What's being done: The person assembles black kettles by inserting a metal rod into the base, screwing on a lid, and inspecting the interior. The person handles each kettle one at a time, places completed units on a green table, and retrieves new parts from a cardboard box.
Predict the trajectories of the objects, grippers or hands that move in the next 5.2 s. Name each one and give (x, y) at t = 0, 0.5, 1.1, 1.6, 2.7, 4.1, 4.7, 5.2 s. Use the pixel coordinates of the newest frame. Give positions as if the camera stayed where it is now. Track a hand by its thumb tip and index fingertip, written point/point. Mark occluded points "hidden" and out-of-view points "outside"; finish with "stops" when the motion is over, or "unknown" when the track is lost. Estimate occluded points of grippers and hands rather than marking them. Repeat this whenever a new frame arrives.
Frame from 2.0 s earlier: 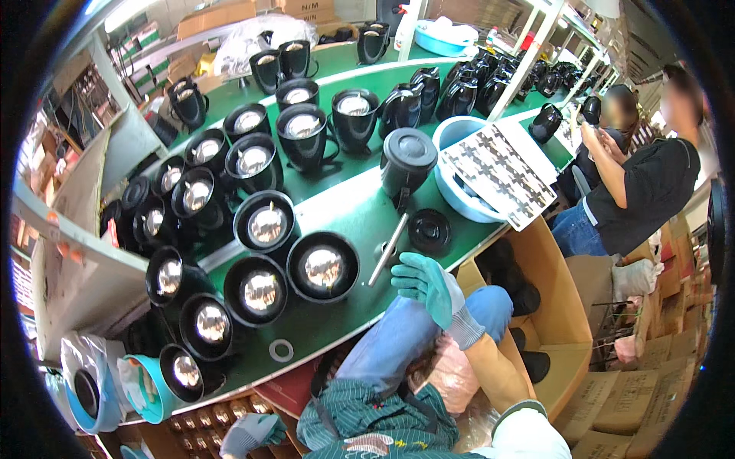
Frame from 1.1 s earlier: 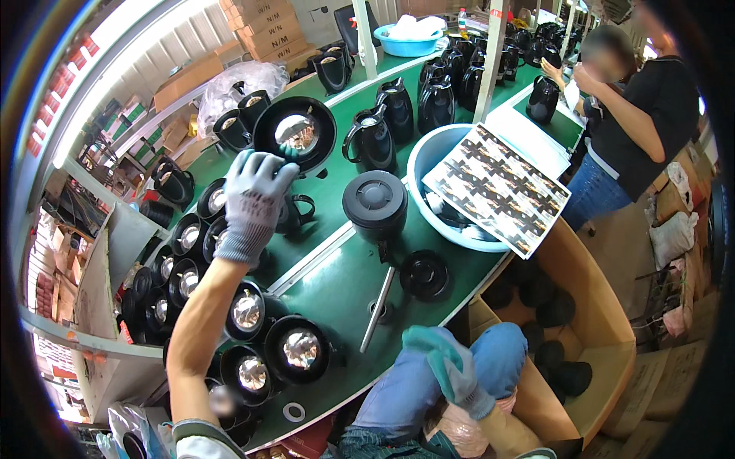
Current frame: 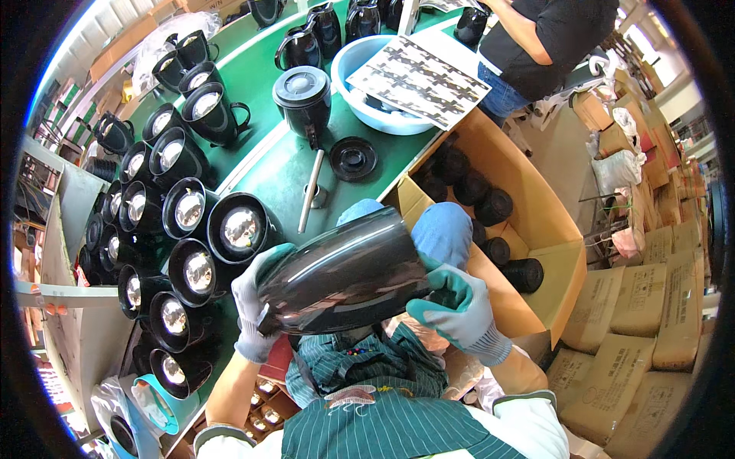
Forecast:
black kettle body: (342, 273) (310, 283) (317, 282) (327, 307) (347, 297) (350, 280) (356, 282) (349, 280)
round black screw-on base cap: (353, 158) (355, 160) (367, 221) (391, 293) (426, 286) (435, 273) stops
left hand: (302, 283)/(289, 249) (325, 293)/(323, 273) (326, 300)/(322, 270) (335, 327)/(339, 288) (322, 309)/(326, 271) (301, 270)/(303, 258) (294, 266)/(293, 246) (297, 273)/(296, 249)
right hand: (409, 313)/(414, 286) (366, 154)/(390, 142) (369, 252)/(387, 203) (413, 363)/(426, 316) (403, 347)/(427, 251) (427, 301)/(428, 225) (435, 255)/(409, 226) (439, 315)/(438, 244)

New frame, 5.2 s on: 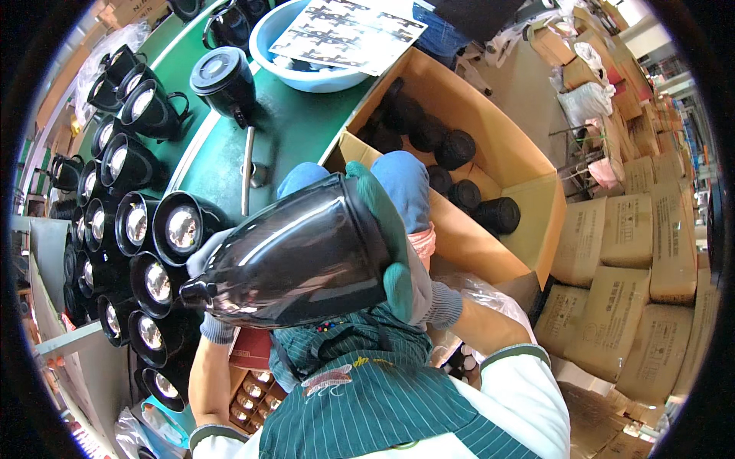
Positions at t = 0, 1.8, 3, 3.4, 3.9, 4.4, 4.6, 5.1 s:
black kettle body: (289, 255) (355, 255) (312, 262) (338, 250) (340, 278) (332, 286) (333, 293) (355, 239)
round black screw-on base cap: (370, 235) hidden (387, 252) (416, 238) (372, 216) (361, 218) (360, 224) (414, 168)
left hand: (239, 259)/(237, 234) (384, 298)/(263, 257) (218, 237)/(277, 237) (243, 248)/(257, 219) (320, 265)/(312, 240) (334, 281)/(332, 250) (335, 283)/(335, 249) (299, 289)/(273, 248)
right hand: (384, 280)/(369, 197) (434, 219)/(399, 199) (392, 308)/(363, 223) (406, 287)/(408, 194) (423, 238)/(397, 178) (366, 307)/(372, 211) (371, 305)/(376, 222) (421, 199)/(429, 175)

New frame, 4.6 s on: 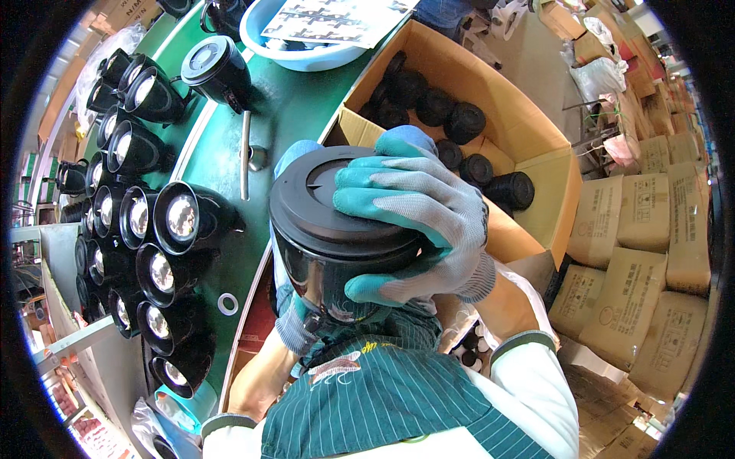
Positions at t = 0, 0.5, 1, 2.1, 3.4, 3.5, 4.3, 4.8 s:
black kettle body: (330, 273) (350, 215) (314, 226) (312, 300) (303, 270) (307, 262) (302, 241) (297, 257)
round black screw-on base cap: (342, 197) (411, 137) (364, 187) hidden hidden hidden (375, 255) (401, 266)
left hand: (336, 263)/(339, 227) (291, 269)/(273, 228) (238, 266)/(254, 226) (338, 290)/(357, 260) (202, 375)/(190, 265) (214, 359)/(202, 256) (228, 213)/(239, 193) (186, 245)/(184, 211)
right hand: (359, 286)/(356, 195) (419, 170)/(428, 144) (398, 179)/(381, 146) (347, 425)/(285, 403) (393, 222)/(380, 196) (396, 219)/(384, 188) (366, 327)/(353, 214) (380, 284)/(381, 193)

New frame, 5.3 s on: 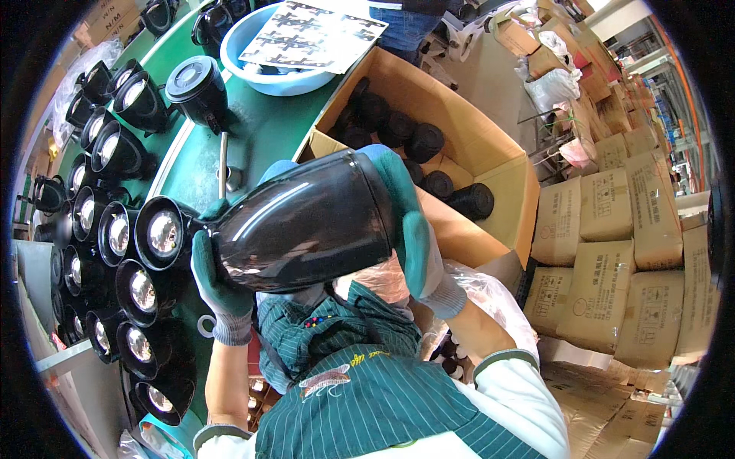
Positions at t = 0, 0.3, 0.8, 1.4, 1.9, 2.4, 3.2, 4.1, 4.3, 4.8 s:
black kettle body: (304, 224) (320, 226) (310, 261) hidden hidden hidden (330, 253) (313, 271) (312, 275) (314, 286)
round black screw-on base cap: (379, 203) (352, 212) (308, 226) (290, 237) hidden hidden (323, 223) (302, 222) (301, 229) (306, 237)
left hand: (200, 247)/(208, 213) (262, 285)/(235, 249) (290, 276)/(265, 233) (303, 250)/(286, 226) (309, 242)/(291, 222) (312, 248)/(295, 227) (316, 240)/(301, 209) (275, 256)/(257, 192) (238, 218)/(257, 176) (229, 193)/(284, 168)
right hand: (390, 215)/(382, 179) (387, 189)/(373, 156) (329, 251)/(306, 199) (267, 237)/(248, 214) (257, 227)/(239, 206) (277, 211)/(259, 191) (323, 210)/(303, 189) (368, 191)/(321, 175) (355, 179)/(301, 173) (337, 198)/(304, 187)

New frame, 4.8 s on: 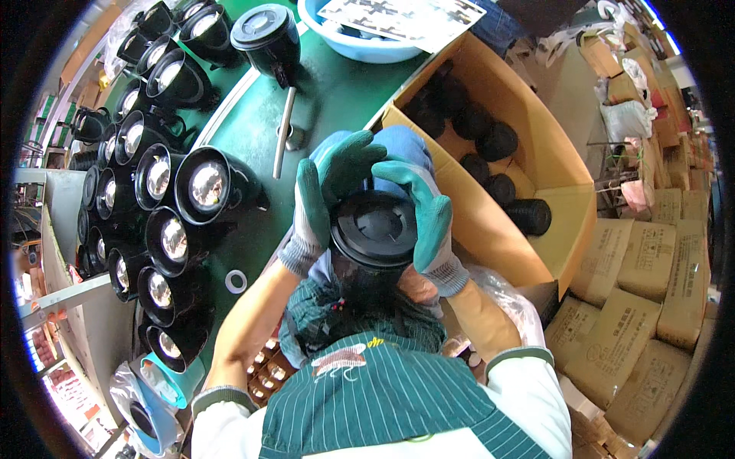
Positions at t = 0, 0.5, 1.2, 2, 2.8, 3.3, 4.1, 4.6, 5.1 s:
black kettle body: (367, 280) (370, 287) (362, 280) (423, 266) (390, 258) (371, 245) (349, 243) (324, 229) (334, 239)
round black screw-on base cap: (374, 227) (378, 240) (360, 245) hidden (467, 281) (479, 250) (429, 262) (407, 247) (423, 273)
left hand: (297, 157)/(365, 141) (275, 212)/(338, 165) (330, 216)/(344, 189) (357, 314)/(358, 290) (317, 231)/(339, 217) (272, 242)/(290, 199) (287, 199)/(311, 192) (271, 197)/(298, 184) (257, 215)/(283, 195)
right hand: (421, 197)/(384, 170) (441, 187)/(404, 166) (386, 255)/(357, 208) (506, 233)/(482, 210) (453, 351)/(474, 221) (498, 224)/(458, 212) (424, 304)/(463, 185) (396, 332)/(461, 173) (433, 311)/(427, 205)

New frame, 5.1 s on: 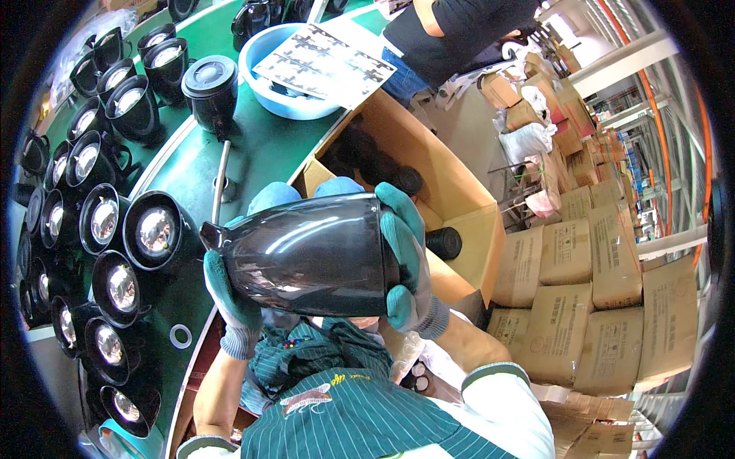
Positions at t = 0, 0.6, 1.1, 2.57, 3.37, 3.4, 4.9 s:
black kettle body: (304, 255) (305, 254) (308, 251) (302, 241) (287, 246) (283, 248) (322, 271)
round black screw-on base cap: (389, 255) (391, 257) hidden (350, 190) (360, 234) (358, 237) hidden
left hand: (208, 258)/(228, 239) (205, 270)/(203, 244) (188, 272)/(187, 247) (241, 239)/(300, 219) (211, 242)/(239, 226) (206, 243)/(236, 226) (233, 269)/(224, 230)
right hand: (397, 291)/(378, 214) (404, 298)/(396, 221) (405, 240)/(384, 193) (327, 242)/(349, 171) (360, 299)/(342, 195) (361, 296)/(344, 195) (397, 238)/(361, 202)

